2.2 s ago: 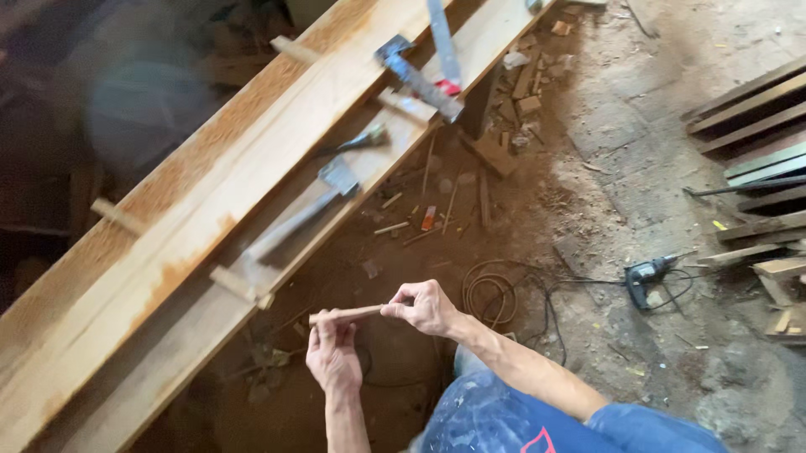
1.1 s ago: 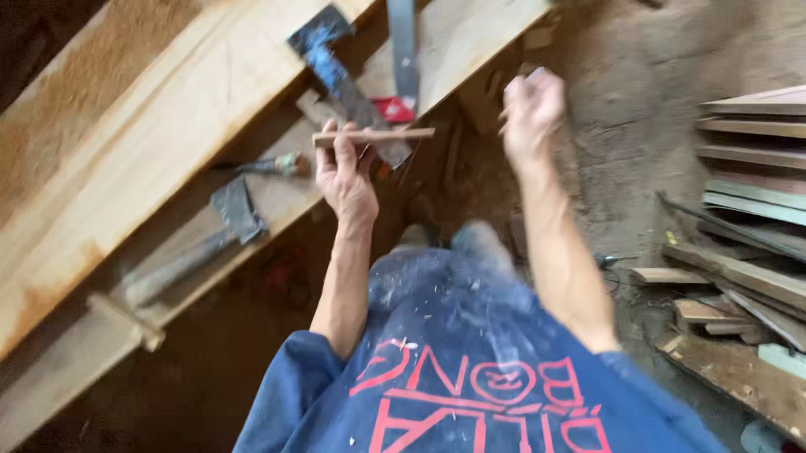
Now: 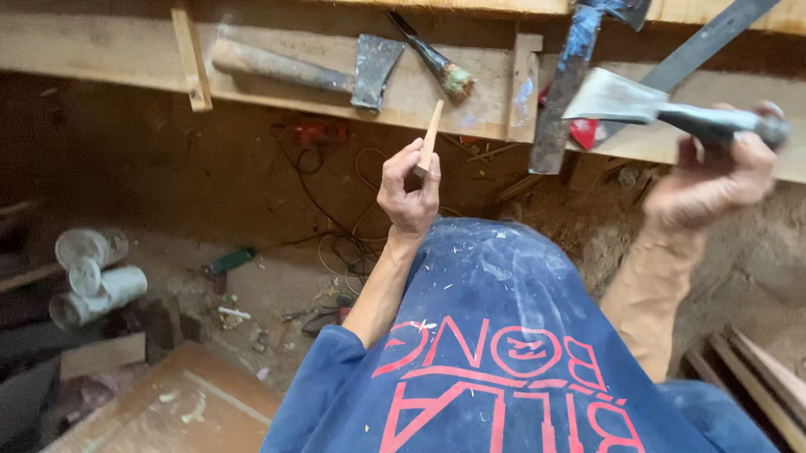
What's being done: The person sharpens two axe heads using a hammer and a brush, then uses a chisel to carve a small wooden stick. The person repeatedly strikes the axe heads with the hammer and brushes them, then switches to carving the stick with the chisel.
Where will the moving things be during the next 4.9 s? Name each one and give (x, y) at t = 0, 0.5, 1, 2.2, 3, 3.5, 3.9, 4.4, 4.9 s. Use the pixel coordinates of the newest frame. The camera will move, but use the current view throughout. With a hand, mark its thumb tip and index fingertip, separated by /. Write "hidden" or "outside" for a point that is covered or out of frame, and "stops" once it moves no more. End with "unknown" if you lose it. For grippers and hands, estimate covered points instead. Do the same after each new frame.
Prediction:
small wooden stick: (429, 136) (355, 139) (319, 152) (306, 148) (322, 142) (324, 135) (327, 143) (285, 138) (300, 122)
wide-bladed chisel: (674, 113) (448, 125) (373, 114) (357, 60) (343, 93) (384, 25) (333, 87) (344, 103) outside
left hand: (435, 160)/(414, 155) (369, 162)/(345, 154) (330, 168)/(305, 158) (321, 162)/(300, 166) (319, 163)/(312, 164) (323, 161)/(320, 168) (330, 171)/(326, 176) (291, 142)/(296, 149) (280, 138)/(308, 161)
right hand: (745, 144)/(766, 108) (470, 88)/(456, 97) (355, 69)/(359, 82) (304, 30)/outside (290, 78)/(306, 72) (264, 64)/(275, 70) (290, 62)/(301, 68) (309, 59)/(321, 73) (310, 26)/(319, 44)

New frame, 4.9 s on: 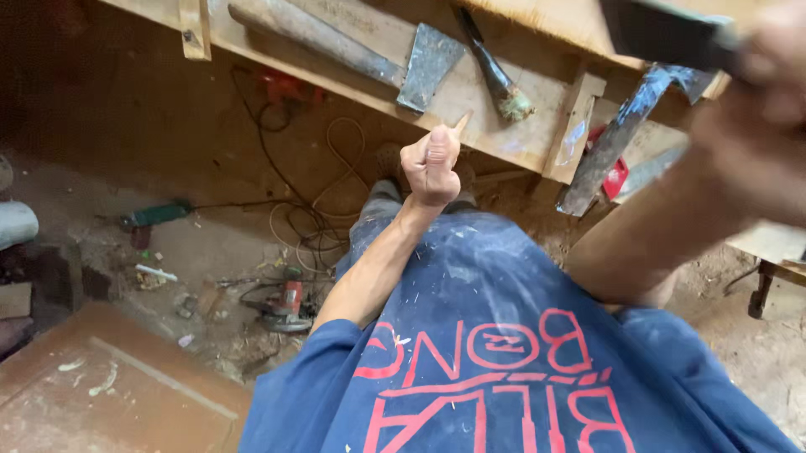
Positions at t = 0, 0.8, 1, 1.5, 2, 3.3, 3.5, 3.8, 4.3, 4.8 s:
small wooden stick: (458, 127) (456, 136) (469, 144) (502, 162) (593, 187) (667, 173) (662, 164) (660, 171) (653, 177) (650, 176)
wide-bladed chisel: (718, 48) (528, 135) (605, 100) (575, 156) (704, 205) (757, 186) (765, 173) (727, 167) (764, 150) (716, 166)
left hand: (436, 139)/(444, 167) (445, 144)/(446, 168) (459, 148)/(455, 165) (500, 189)/(497, 182) (588, 219)/(588, 195) (663, 200)/(655, 193) (662, 199)/(658, 194) (665, 197)/(660, 192) (666, 195)/(662, 190) (655, 199)/(646, 194)
right hand: (600, 62)/(565, 72) (591, 100)/(565, 108) (656, 88)/(627, 86) (619, 148)/(604, 135) outside/(756, 221) outside/(783, 200) outside/(786, 185) outside/(757, 179) outside/(805, 141) (790, 170)/(750, 176)

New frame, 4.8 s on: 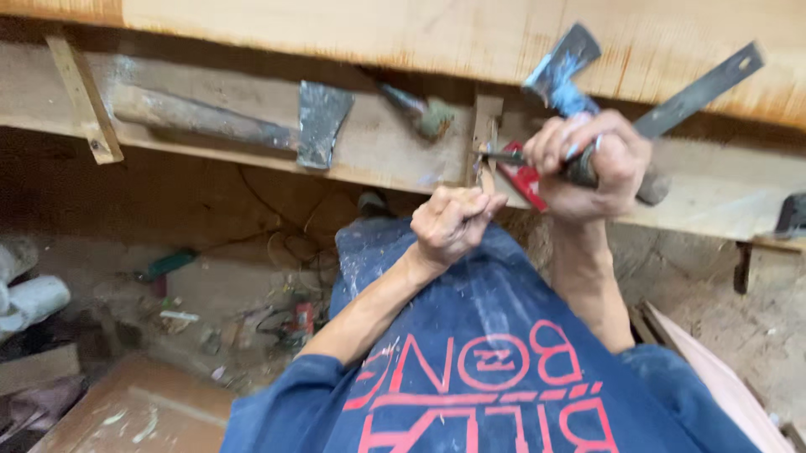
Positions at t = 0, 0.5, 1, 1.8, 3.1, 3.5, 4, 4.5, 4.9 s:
wide-bladed chisel: (535, 161) (624, 188) (525, 191) (517, 193) (513, 181) (515, 181) (532, 173) (519, 182) (516, 173)
right hand: (608, 153)/(576, 163) (719, 220)/(646, 198) (599, 180)/(565, 182) (564, 184)/(540, 188) (559, 187)/(539, 185) (577, 184)/(557, 179) (588, 176)/(559, 174) (593, 197)/(559, 185) (573, 166)/(550, 168)

